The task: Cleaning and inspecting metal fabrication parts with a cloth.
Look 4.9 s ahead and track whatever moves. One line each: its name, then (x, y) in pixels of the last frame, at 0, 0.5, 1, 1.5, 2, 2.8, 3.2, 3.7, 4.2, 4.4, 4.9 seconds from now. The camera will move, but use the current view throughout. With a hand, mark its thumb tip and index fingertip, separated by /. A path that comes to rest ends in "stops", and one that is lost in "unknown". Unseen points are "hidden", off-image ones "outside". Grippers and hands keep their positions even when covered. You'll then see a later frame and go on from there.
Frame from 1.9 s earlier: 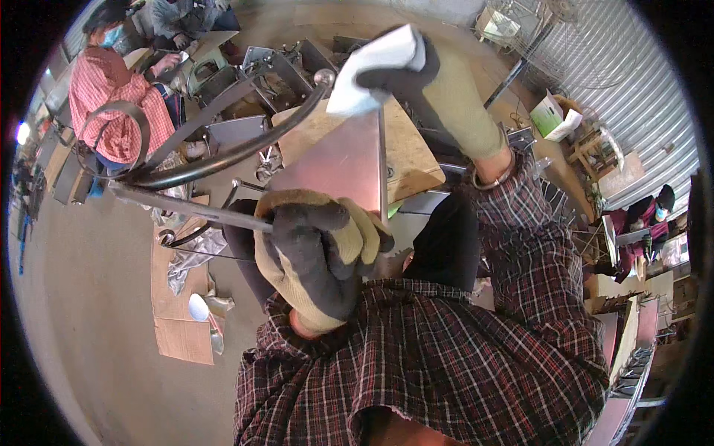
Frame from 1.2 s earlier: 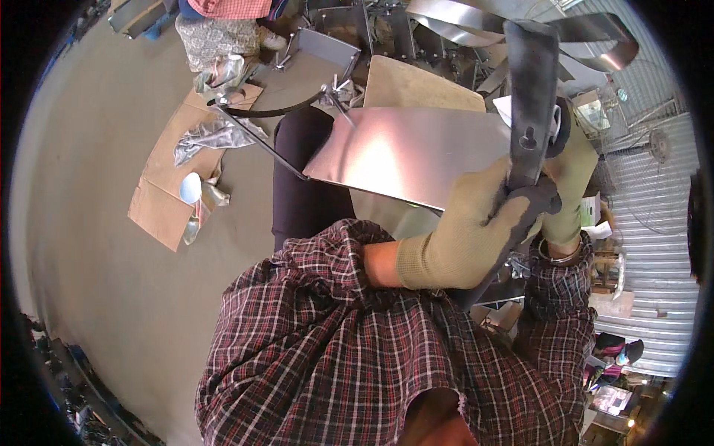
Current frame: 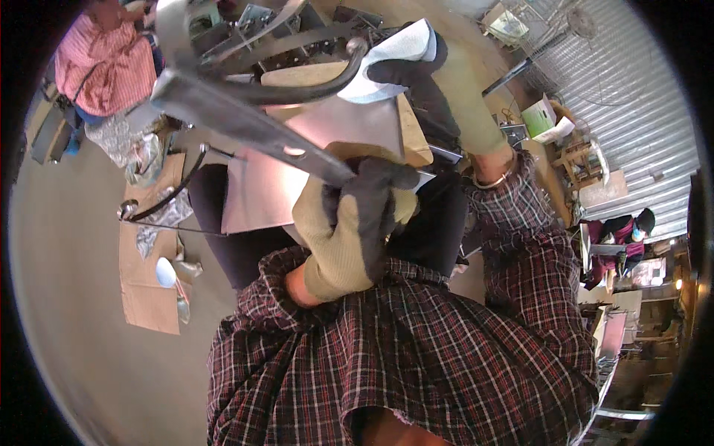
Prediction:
metal shelf with scroll brackets: (312, 151) (331, 131) (327, 130) (317, 127) (306, 142) (310, 141) (310, 166) (323, 159) (311, 149) (313, 164) (337, 157)
white folded sandpaper sheet: (385, 58) (395, 54) (396, 43) (388, 43) hidden hidden hidden hidden hidden hidden hidden
grey wiping cloth: hidden hidden hidden hidden (359, 147) (399, 46) (370, 85) (375, 81) (367, 60) (343, 85) (256, 125)
left hand: (366, 170)/(383, 156) (382, 173)/(381, 169) (353, 183)/(375, 180) (342, 150)/(358, 153) (295, 178)/(339, 188) (352, 152)/(371, 162) (367, 183)/(380, 191) (322, 177)/(358, 180) (313, 197)/(342, 196) (395, 175)/(407, 152) (377, 187)/(376, 145)
right hand: (370, 61)/(379, 48) (382, 68)/(387, 53) (385, 56)/(380, 43) (380, 53)/(380, 48) (371, 133)/(372, 117) (416, 58)/(408, 40) (345, 80)/(334, 55) (358, 93)/(341, 74) (395, 68)/(392, 47) (395, 80)/(388, 68) (346, 57)/(338, 55)

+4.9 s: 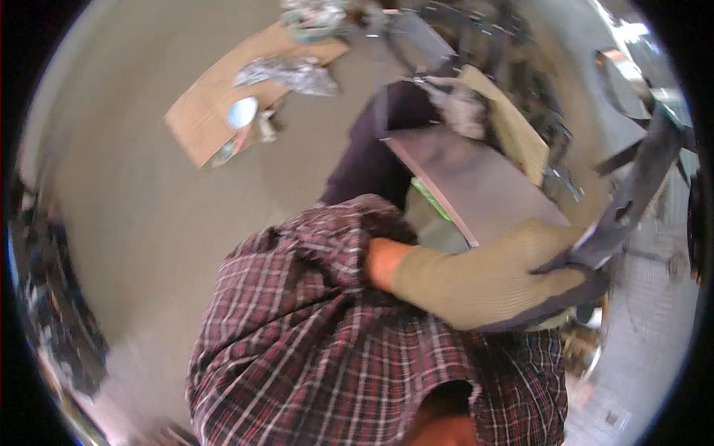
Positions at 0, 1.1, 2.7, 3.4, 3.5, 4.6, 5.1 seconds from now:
metal shelf with scroll brackets: (474, 184) (196, 105) (177, 126) (245, 130) stops
grey wiping cloth: (457, 106) (496, 166) hidden hidden hidden (529, 150) hidden
left hand: (577, 270)/(589, 249) (198, 107)/(198, 116) (186, 200)/(188, 200) (229, 215)/(228, 213) (254, 229)/(256, 227) (538, 138)/(541, 129) (529, 16)/outside
right hand: (559, 142)/(552, 132) (509, 171)/(501, 167) (499, 173)/(492, 162) (507, 170)/(501, 157) (523, 173)/(519, 160) (525, 176)/(512, 174) (535, 98)/(532, 91)

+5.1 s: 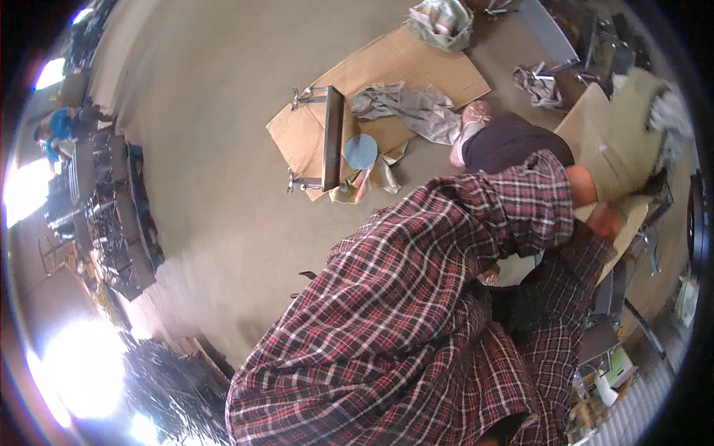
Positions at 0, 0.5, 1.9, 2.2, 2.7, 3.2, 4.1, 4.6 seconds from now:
grey wiping cloth: hidden hidden (575, 364) (583, 357) (584, 392) (608, 377) (620, 418) (620, 309)
dark metal shelf with scroll brackets: hidden hidden (610, 392) (610, 392) (610, 392) (611, 376) (636, 414) (663, 286)
left hand: (652, 123)/(654, 98) (653, 143)/(657, 96) unknown
right hand: (630, 176)/(630, 166) (595, 155)/(598, 148) (572, 372)/(573, 373) (572, 370)/(575, 371) (577, 396)/(578, 402) (609, 381)/(609, 383) (615, 417)/(620, 418) (615, 315)/(638, 315)

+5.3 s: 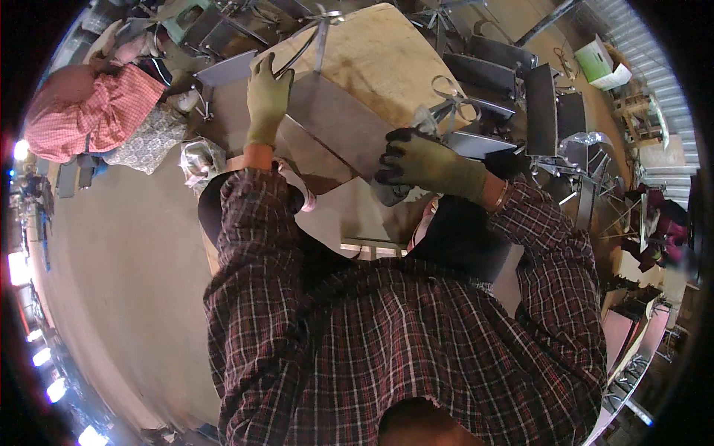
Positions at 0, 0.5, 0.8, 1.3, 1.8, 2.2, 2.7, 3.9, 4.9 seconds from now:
grey wiping cloth: (413, 151) (474, 75) (377, 113) (387, 84) (431, 69) (441, 63) (400, 75) (398, 94) (404, 75)
dark metal shelf with scroll brackets: (337, 120) (398, 89) (395, 90) (398, 92) (387, 96) (392, 91) (386, 88) (384, 94) (391, 88)
left hand: (288, 66)/(271, 51) (342, 95)/(347, 99) (352, 111)/(346, 96) (344, 101)/(347, 99) (338, 107)/(341, 105) (344, 103)/(352, 103) (344, 97)/(343, 97) (337, 99)/(338, 99) (351, 96)/(349, 93)
right hand: (400, 172)/(387, 171) (473, 89)/(473, 69) (386, 122)/(383, 101) (409, 80)/(412, 69) (411, 79)/(409, 71) (421, 75)/(424, 67) (403, 82)/(404, 74) (390, 88)/(395, 81) (391, 88)/(389, 80)

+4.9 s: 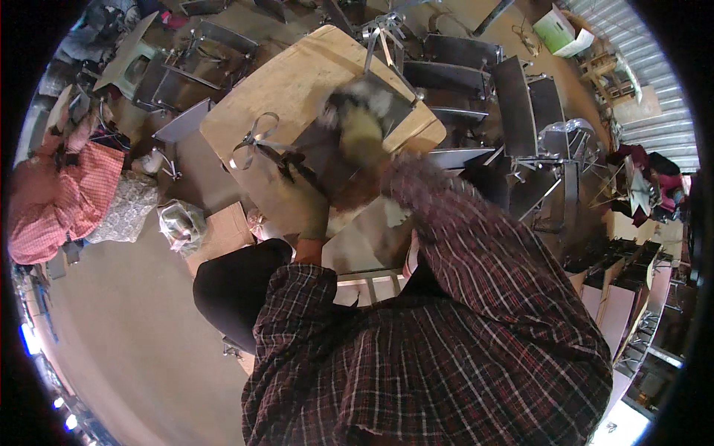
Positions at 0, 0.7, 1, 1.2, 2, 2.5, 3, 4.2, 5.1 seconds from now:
grey wiping cloth: (359, 106) (383, 80) (387, 78) (372, 104) (361, 115) (355, 102) (363, 82) (394, 94) (287, 138)
dark metal shelf with scroll brackets: (346, 134) (346, 133) (348, 132) (342, 134) (337, 131) (335, 131) (344, 129) (361, 130) (340, 128)
left hand: (303, 158)/(301, 153) (300, 158)/(307, 153) (301, 157)/(309, 151) (294, 160)/(298, 157) (290, 162)/(285, 158) (302, 163)/(302, 156) (300, 158)/(302, 153) (314, 150)/(313, 146) (300, 152)/(295, 150)
right hand: (348, 124)/(344, 115) (365, 88)/(373, 67) (371, 95)/(375, 77) (364, 121)/(365, 93) (351, 129)/(359, 98) (355, 121)/(356, 98) (345, 111)/(342, 88) (389, 109)/(385, 96) (301, 168)/(283, 169)

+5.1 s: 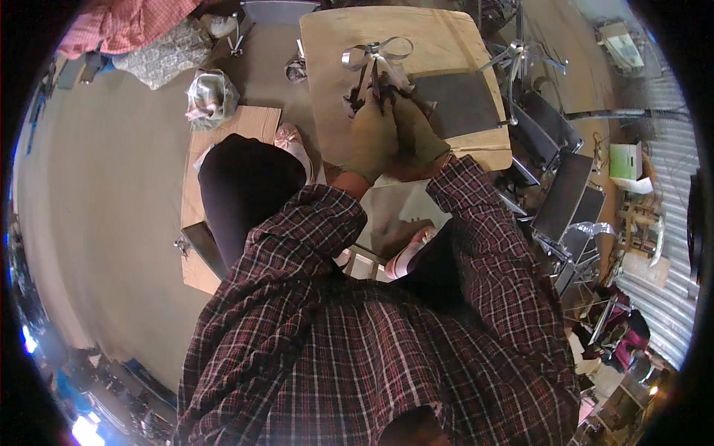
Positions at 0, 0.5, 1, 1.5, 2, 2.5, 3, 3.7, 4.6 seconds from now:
grey wiping cloth: (393, 80) (398, 80) (412, 114) (434, 114) (444, 122) (398, 135) (457, 100) (444, 95) (480, 95)
dark metal shelf with scroll brackets: (441, 106) (442, 107) (446, 107) (424, 111) (446, 119) (434, 110) (441, 112) (447, 113) (445, 119)
left hand: (389, 100)/(382, 96) (389, 100)/(383, 96) (396, 101)/(390, 95) (386, 101)/(373, 90) (387, 108)/(385, 93) (385, 102)/(376, 91) (401, 101)/(389, 91) (391, 101)/(384, 94) (398, 105)/(398, 98)
right hand: (388, 113)/(365, 103) (394, 125)/(384, 109) (410, 149)/(395, 136) (427, 144)/(412, 128) (410, 145)/(399, 126) (405, 161)/(392, 143) (437, 119)/(436, 101) (430, 112)/(424, 94) (452, 95)/(455, 85)

